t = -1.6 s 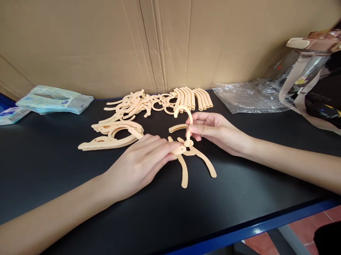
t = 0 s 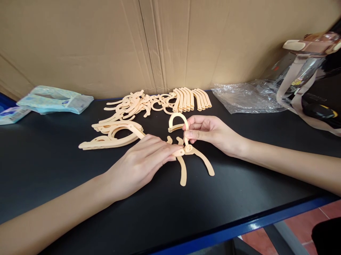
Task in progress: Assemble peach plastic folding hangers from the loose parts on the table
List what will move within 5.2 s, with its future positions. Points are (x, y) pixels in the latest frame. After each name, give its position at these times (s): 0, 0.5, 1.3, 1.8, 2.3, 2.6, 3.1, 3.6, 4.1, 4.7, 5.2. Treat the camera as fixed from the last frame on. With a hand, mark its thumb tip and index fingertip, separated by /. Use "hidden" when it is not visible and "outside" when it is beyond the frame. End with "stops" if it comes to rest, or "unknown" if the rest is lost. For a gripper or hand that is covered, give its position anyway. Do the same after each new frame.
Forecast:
peach plastic hanger hook: (185, 122) (192, 126) (184, 122) (193, 128) (194, 131) (194, 130) (190, 124) (193, 131) (196, 133) (197, 127) (181, 113)
peach slotted hanger arm: (157, 144) (155, 140) (156, 144) (156, 151) (158, 145) (157, 145) (155, 145) (156, 143) (154, 144) (152, 147) (143, 149)
peach slotted hanger arm: (182, 126) (182, 126) (182, 126) (182, 126) (182, 126) (182, 126) (182, 126) (182, 126) (182, 126) (182, 126) (190, 127)
left hand: (173, 157)/(185, 151) (172, 147)/(178, 144) (177, 155)/(174, 152) (170, 161)/(170, 157) (175, 158)/(177, 155) (174, 161)/(178, 156) (173, 159)/(176, 156) (174, 160)/(177, 158) (175, 158)/(175, 155) (172, 152)/(174, 147) (165, 145)/(168, 137)
right hand: (184, 135)/(187, 134) (180, 148)/(189, 139) (182, 139)/(174, 134) (182, 147)/(183, 143) (187, 150)/(178, 138) (188, 148)/(175, 134) (185, 150)/(184, 148) (183, 152)/(188, 150) (180, 151)/(187, 150) (185, 141)/(175, 122) (189, 126)/(183, 121)

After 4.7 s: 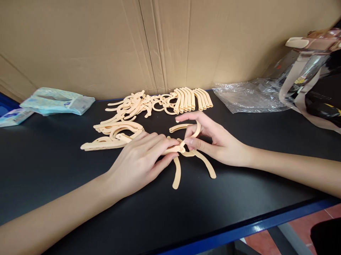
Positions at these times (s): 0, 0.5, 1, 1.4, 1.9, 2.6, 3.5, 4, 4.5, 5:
peach plastic hanger hook: (198, 127) (182, 113) (177, 111) (182, 113) (197, 128) (195, 132) (186, 136) (188, 122) (189, 129) (192, 126)
peach slotted hanger arm: (153, 147) (144, 150) (139, 147) (140, 146) (146, 151) (148, 153) (142, 153) (147, 153) (150, 156) (144, 151)
peach slotted hanger arm: (187, 126) (191, 127) (190, 130) (192, 137) (195, 145) (195, 147) (193, 153) (193, 148) stops
left hand: (174, 153)/(176, 148) (166, 146)/(169, 137) (163, 143)/(164, 140) (163, 142)/(168, 138) (168, 153)/(180, 146) (170, 156)/(180, 153) (169, 153)/(171, 151) (167, 152)/(173, 147) (172, 157)/(178, 154) (169, 151)/(175, 146)
right hand: (187, 141)/(177, 122) (191, 126)/(184, 121) (191, 127)/(186, 130) (191, 137)/(186, 140) (191, 144)/(183, 144) (190, 145)/(186, 145) (185, 159)/(188, 154) (184, 153)/(185, 148) (185, 155)/(186, 148) (184, 153)/(183, 146)

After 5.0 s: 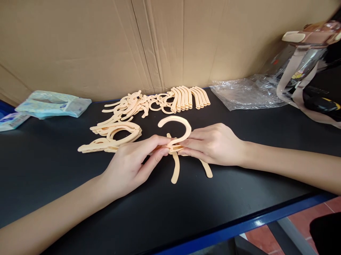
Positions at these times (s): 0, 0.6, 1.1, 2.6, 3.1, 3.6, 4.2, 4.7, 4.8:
peach plastic hanger hook: (188, 125) (179, 119) (187, 125) (189, 124) (188, 125) (181, 119) (181, 119) (177, 120) (176, 120)
peach slotted hanger arm: (140, 152) (142, 152) (144, 158) (135, 153) (135, 153) (138, 153) (141, 154) (152, 160) (157, 158)
peach slotted hanger arm: (190, 147) (189, 145) (191, 148) (190, 145) (192, 143) (191, 115) (186, 119) (182, 123) (183, 122)
left hand: (165, 151)/(171, 146) (163, 147)/(170, 143) (170, 151)/(174, 152) (161, 149)/(173, 144) (166, 150)/(170, 147) (163, 148)/(169, 144) (169, 154)/(171, 145) (174, 158)/(176, 146) (173, 158)/(177, 147)
right hand: (181, 153)/(180, 146) (181, 150)/(181, 143) (181, 155)/(181, 146) (181, 149)/(177, 145) (180, 149)/(188, 141) (186, 134)/(188, 135) (181, 145)/(183, 139) (179, 148)/(183, 139) (179, 141)/(185, 137)

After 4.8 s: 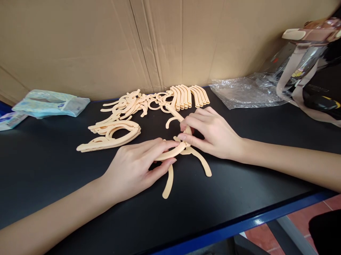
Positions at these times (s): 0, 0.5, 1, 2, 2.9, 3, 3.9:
peach plastic hanger hook: (175, 119) (173, 124) (169, 131) (173, 138) stops
peach slotted hanger arm: (156, 157) (160, 156) (164, 154) (171, 148) (173, 150) stops
peach slotted hanger arm: (182, 121) (178, 123) (173, 127) (172, 133) stops
right hand: (178, 140)/(185, 136) (185, 129)/(180, 134) (190, 132)/(181, 136) (178, 155)/(179, 143) (178, 158)/(176, 141) stops

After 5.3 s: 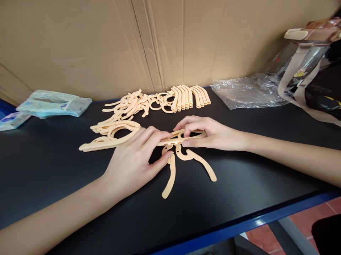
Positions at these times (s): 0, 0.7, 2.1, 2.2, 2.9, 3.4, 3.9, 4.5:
peach plastic hanger hook: (181, 135) hidden hidden hidden hidden (182, 142) (181, 140) (179, 137)
peach slotted hanger arm: (180, 141) (181, 134) (183, 139) (183, 139) (185, 144) (185, 148) (182, 144) (182, 147)
peach slotted hanger arm: (180, 131) (180, 129) (180, 135) (180, 134) (182, 139) (182, 139) (181, 138) (176, 133)
peach notched hanger end piece: (173, 170) (173, 168) (154, 151) (154, 150) (151, 150) (152, 154) (151, 152) (153, 163)
left hand: (168, 150)/(169, 138) (181, 168)/(170, 147) (163, 146)/(153, 159) (163, 146)/(152, 158) (168, 147)/(147, 160) (173, 154)/(149, 161) (169, 149)/(147, 158) (162, 150)/(162, 149)
right hand: (182, 147)/(190, 147) (183, 138)/(189, 141) (182, 144)/(185, 144) (182, 145)/(185, 144) (185, 149)/(191, 149) (185, 153)/(192, 152) (184, 149)/(188, 149) (182, 153)/(187, 146)

